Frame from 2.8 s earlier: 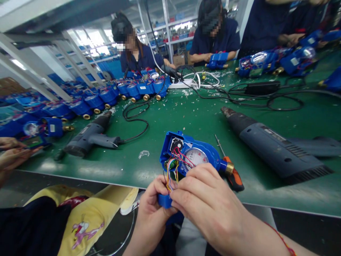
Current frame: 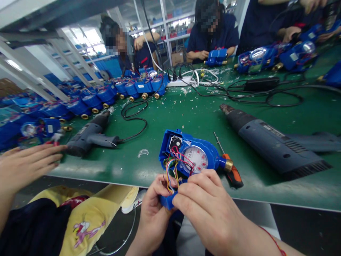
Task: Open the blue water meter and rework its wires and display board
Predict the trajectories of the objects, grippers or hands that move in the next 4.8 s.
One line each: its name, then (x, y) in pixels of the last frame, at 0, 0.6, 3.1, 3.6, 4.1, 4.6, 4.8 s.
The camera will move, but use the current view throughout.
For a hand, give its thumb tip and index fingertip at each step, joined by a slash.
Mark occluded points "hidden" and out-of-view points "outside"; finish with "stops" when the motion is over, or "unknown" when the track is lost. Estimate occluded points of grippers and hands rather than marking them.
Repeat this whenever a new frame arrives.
blue plastic display board housing: (169, 201) (170, 198) (182, 201) (179, 197) (181, 200) stops
red-handled cutting pliers: hidden (114, 162) hidden (205, 220) (205, 222) (206, 221) (207, 219)
left hand: (179, 199)/(168, 199) (171, 196)/(165, 191) (181, 203)/(180, 192) (175, 201)/(176, 192) (176, 201)/(179, 192) stops
right hand: (182, 207)/(173, 206) (184, 183)/(179, 189) unknown

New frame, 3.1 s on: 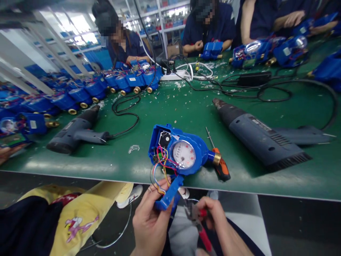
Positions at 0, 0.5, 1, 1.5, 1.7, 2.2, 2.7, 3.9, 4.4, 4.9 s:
red-handled cutting pliers: hidden (190, 213) (189, 214) (190, 214) (190, 211) (192, 214) (188, 213) (189, 214) (191, 217) (179, 234)

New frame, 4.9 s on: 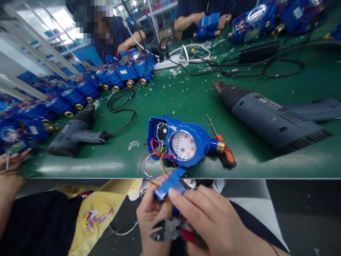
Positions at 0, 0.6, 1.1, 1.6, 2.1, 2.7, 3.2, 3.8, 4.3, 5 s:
blue plastic display board housing: (170, 185) (176, 196) (168, 200) (181, 195) (189, 193) (186, 192) (188, 195) (186, 193) (186, 196) (184, 193)
red-handled cutting pliers: (183, 231) (199, 211) (206, 209) (210, 198) (223, 191) (218, 186) (225, 183) (216, 182) (223, 183) (214, 179)
left hand: (175, 190)/(169, 179) (138, 185)/(169, 179) (152, 183)/(164, 178) (166, 182)/(179, 174) (172, 179)/(197, 178) (169, 183)/(193, 181) (170, 184)/(194, 180) (170, 183)/(196, 182) (168, 182)/(195, 186) (166, 182)/(192, 181)
right hand: (192, 225)/(173, 200) (200, 214)/(186, 195) (213, 213)/(206, 197) (213, 205)/(202, 179) (229, 195)/(219, 168) (223, 188)/(216, 164) (228, 187)/(218, 161) (219, 186)/(210, 164) (224, 182)/(217, 194) (217, 182)/(207, 168)

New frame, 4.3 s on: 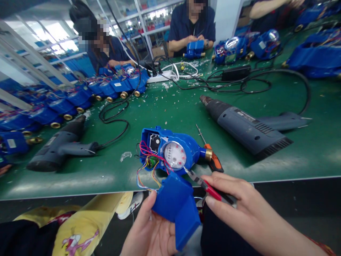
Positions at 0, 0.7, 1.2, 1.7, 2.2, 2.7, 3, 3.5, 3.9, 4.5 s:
blue plastic display board housing: (177, 206) (176, 202) (173, 192) (172, 192) (172, 192) (173, 193) stops
red-handled cutting pliers: (210, 189) (203, 186) (241, 205) (203, 211) stops
left hand: (160, 193)/(186, 194) (158, 193)/(183, 190) (152, 196)/(167, 182) (159, 208)/(159, 182) (164, 208)/(162, 184) (161, 209)/(163, 185) (163, 209)/(164, 185) stops
right hand: (211, 188)/(205, 201) (206, 189)/(197, 176) (229, 206)/(211, 175) (226, 220)/(198, 189) (221, 213)/(199, 193) (224, 210)/(200, 193) (224, 211)/(197, 192) (220, 211)/(198, 197) (216, 208)/(195, 189) (206, 209)/(191, 185)

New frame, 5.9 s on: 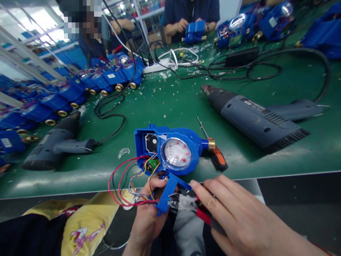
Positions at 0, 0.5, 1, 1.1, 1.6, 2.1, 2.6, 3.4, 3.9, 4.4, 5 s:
red-handled cutting pliers: (199, 208) (202, 206) (220, 192) (223, 196) (204, 213) (192, 227) (194, 211) (196, 208) (194, 204) (196, 209) (205, 217)
left hand: (153, 209)/(160, 187) (153, 206)/(166, 187) (154, 205)/(165, 184) (152, 205)/(164, 184) (145, 200)/(160, 183) (146, 202)/(161, 183) (156, 208)/(160, 185) (155, 204)/(163, 182) (156, 208)/(163, 184) (151, 207)/(161, 185) (146, 204)/(156, 185)
right hand: (212, 208)/(192, 186) (215, 202)/(193, 186) (233, 196)/(206, 175) (238, 200)/(207, 179) (228, 215)/(198, 192) (209, 218)/(185, 199) (215, 215)/(189, 190) (221, 214)/(190, 193) (213, 202)/(190, 191) (213, 209)/(187, 184) (223, 211)/(194, 198)

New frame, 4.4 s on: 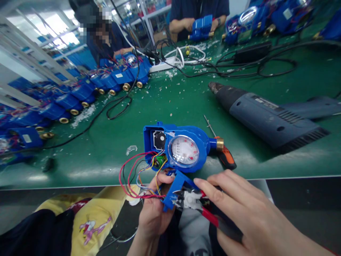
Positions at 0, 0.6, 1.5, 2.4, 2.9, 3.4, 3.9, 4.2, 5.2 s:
blue plastic display board housing: (175, 188) (171, 188) (173, 188) (174, 187) (170, 186) (170, 198) stops
red-handled cutting pliers: (204, 206) (213, 215) (206, 200) (201, 202) (211, 203) (210, 219) (211, 228) (196, 233) (193, 236)
left hand: (160, 202)/(169, 182) (155, 199)/(164, 181) (156, 198)/(164, 179) (158, 197)/(166, 179) (158, 194)/(160, 173) (153, 230)/(148, 219) (195, 227)/(192, 227) (173, 226)/(175, 239) (167, 237)/(167, 229)
right hand: (222, 207)/(195, 181) (232, 210)/(202, 195) (217, 200)/(196, 182) (214, 200)/(194, 185) (221, 202)/(202, 182) (221, 216)/(202, 196) (223, 222)/(200, 204) (206, 226)/(184, 208) (203, 225)/(181, 206)

